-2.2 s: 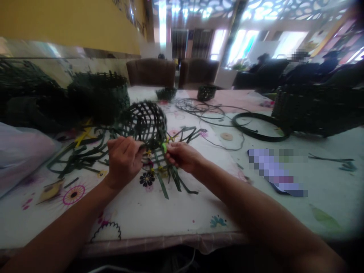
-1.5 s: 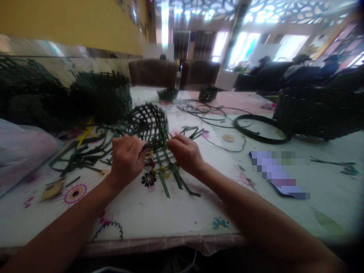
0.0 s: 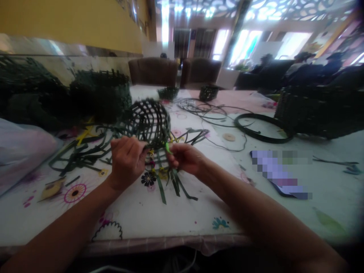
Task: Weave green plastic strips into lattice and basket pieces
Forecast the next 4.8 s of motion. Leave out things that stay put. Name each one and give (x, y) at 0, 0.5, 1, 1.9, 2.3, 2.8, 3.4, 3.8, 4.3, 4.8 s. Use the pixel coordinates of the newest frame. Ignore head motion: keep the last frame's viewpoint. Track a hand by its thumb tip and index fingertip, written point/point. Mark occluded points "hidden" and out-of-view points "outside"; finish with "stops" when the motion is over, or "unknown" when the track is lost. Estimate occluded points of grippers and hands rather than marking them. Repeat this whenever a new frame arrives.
left hand: (148, 148)/(146, 150) (146, 145)/(143, 149) (149, 149)/(147, 152) (152, 150)/(148, 153) (148, 146)/(145, 150) (154, 150)/(149, 154) (142, 144)/(139, 146) (149, 147)/(145, 149) (145, 145)/(142, 148) (144, 145)/(140, 147)
right hand: (169, 150)/(172, 151) (168, 146)/(166, 144) (172, 143)/(175, 147) (174, 142)/(175, 146) (169, 141)/(172, 147) (177, 139)/(181, 144) (176, 137)/(175, 136) (173, 144)/(170, 151) (175, 140)/(173, 145) (172, 141)/(171, 142)

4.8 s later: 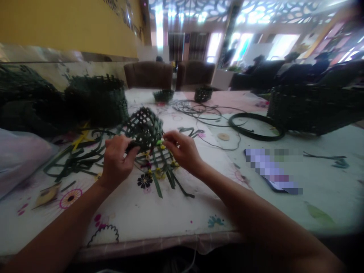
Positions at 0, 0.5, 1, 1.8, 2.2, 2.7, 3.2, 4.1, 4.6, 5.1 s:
dark green woven basket: (142, 129) (142, 124) (139, 122) (145, 123) (148, 128) (140, 134) (139, 138) (125, 142) (124, 139) (129, 138)
left hand: (138, 147)/(135, 149) (136, 146)/(134, 147) (139, 150)/(138, 150) (144, 154)/(150, 153) (151, 157)/(155, 154) (155, 141)/(158, 140) (156, 142)/(158, 142) (149, 143)/(152, 145) (151, 145)/(149, 152) unknown
right hand: (166, 142)/(165, 143) (165, 139)/(164, 141) (168, 139)/(168, 141) (167, 140)/(168, 141) (161, 142)/(164, 137) (158, 148)/(166, 136) (156, 147)/(165, 137) (158, 147)/(155, 135) (160, 143)/(164, 146) (163, 141)/(166, 144)

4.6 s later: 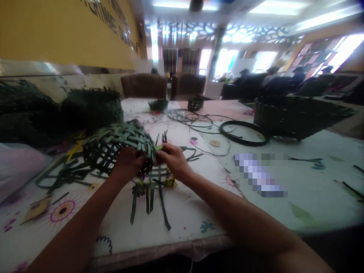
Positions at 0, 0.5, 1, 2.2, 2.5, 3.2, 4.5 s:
dark green woven basket: (119, 149) (125, 148) (126, 144) (134, 135) (134, 135) (134, 134) (136, 137)

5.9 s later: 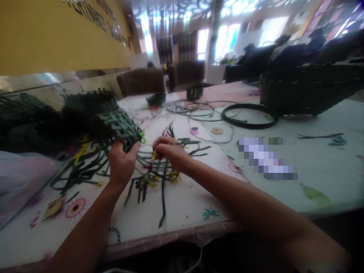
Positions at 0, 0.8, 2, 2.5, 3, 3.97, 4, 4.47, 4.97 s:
dark green woven basket: (117, 132) (127, 134) (128, 137) (129, 140) (126, 145) (126, 146) (126, 146) (128, 154) (127, 154)
left hand: (140, 143)/(137, 139) (148, 147)/(146, 142) (150, 149)/(150, 146) (151, 152)/(151, 146) (150, 156)/(151, 147) (150, 156)/(153, 149) (151, 157)/(153, 148) (149, 155)/(152, 158) (149, 157)/(146, 162)

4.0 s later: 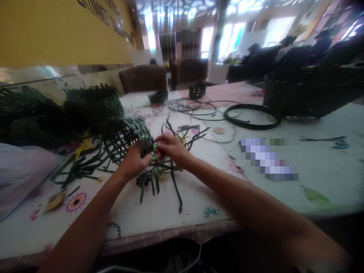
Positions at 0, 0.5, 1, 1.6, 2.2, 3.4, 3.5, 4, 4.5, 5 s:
dark green woven basket: (129, 142) (130, 150) (129, 150) (129, 149) (131, 150) (137, 151) (136, 151) (137, 149) (139, 136) (135, 127)
left hand: (153, 153)/(155, 145) (151, 152)/(154, 155) (150, 154)/(148, 159) (150, 155)/(149, 158) unknown
right hand: (157, 145)/(156, 142) (159, 148)/(159, 148) (158, 149)/(159, 149) (157, 150)/(160, 148) (158, 151)/(161, 148) (148, 148)/(149, 132) (148, 148)/(149, 132) (150, 141)/(154, 133) (157, 130)/(158, 129) (156, 146)/(157, 148)

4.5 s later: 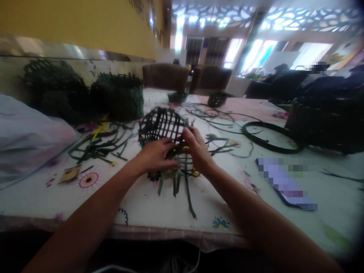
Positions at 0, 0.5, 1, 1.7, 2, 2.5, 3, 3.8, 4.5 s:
dark green woven basket: (163, 130) (162, 120) (161, 119) (161, 123) (161, 125) (160, 123) (157, 120) (160, 123) (162, 125)
left hand: (178, 159)/(179, 149) (171, 140)/(172, 138) (174, 142)/(173, 141) (175, 144)/(175, 143) (175, 146)/(175, 145) (175, 143)/(175, 140) (172, 140)/(171, 137) (175, 144)/(177, 141) (175, 147)/(178, 143)
right hand: (186, 128)/(182, 128) (177, 143)/(178, 145) (182, 139)/(184, 138) (183, 143)/(181, 144) (182, 143)/(181, 145) (182, 141)/(183, 143) (178, 141)/(180, 147) (184, 141)/(183, 144) (183, 144)/(182, 147)

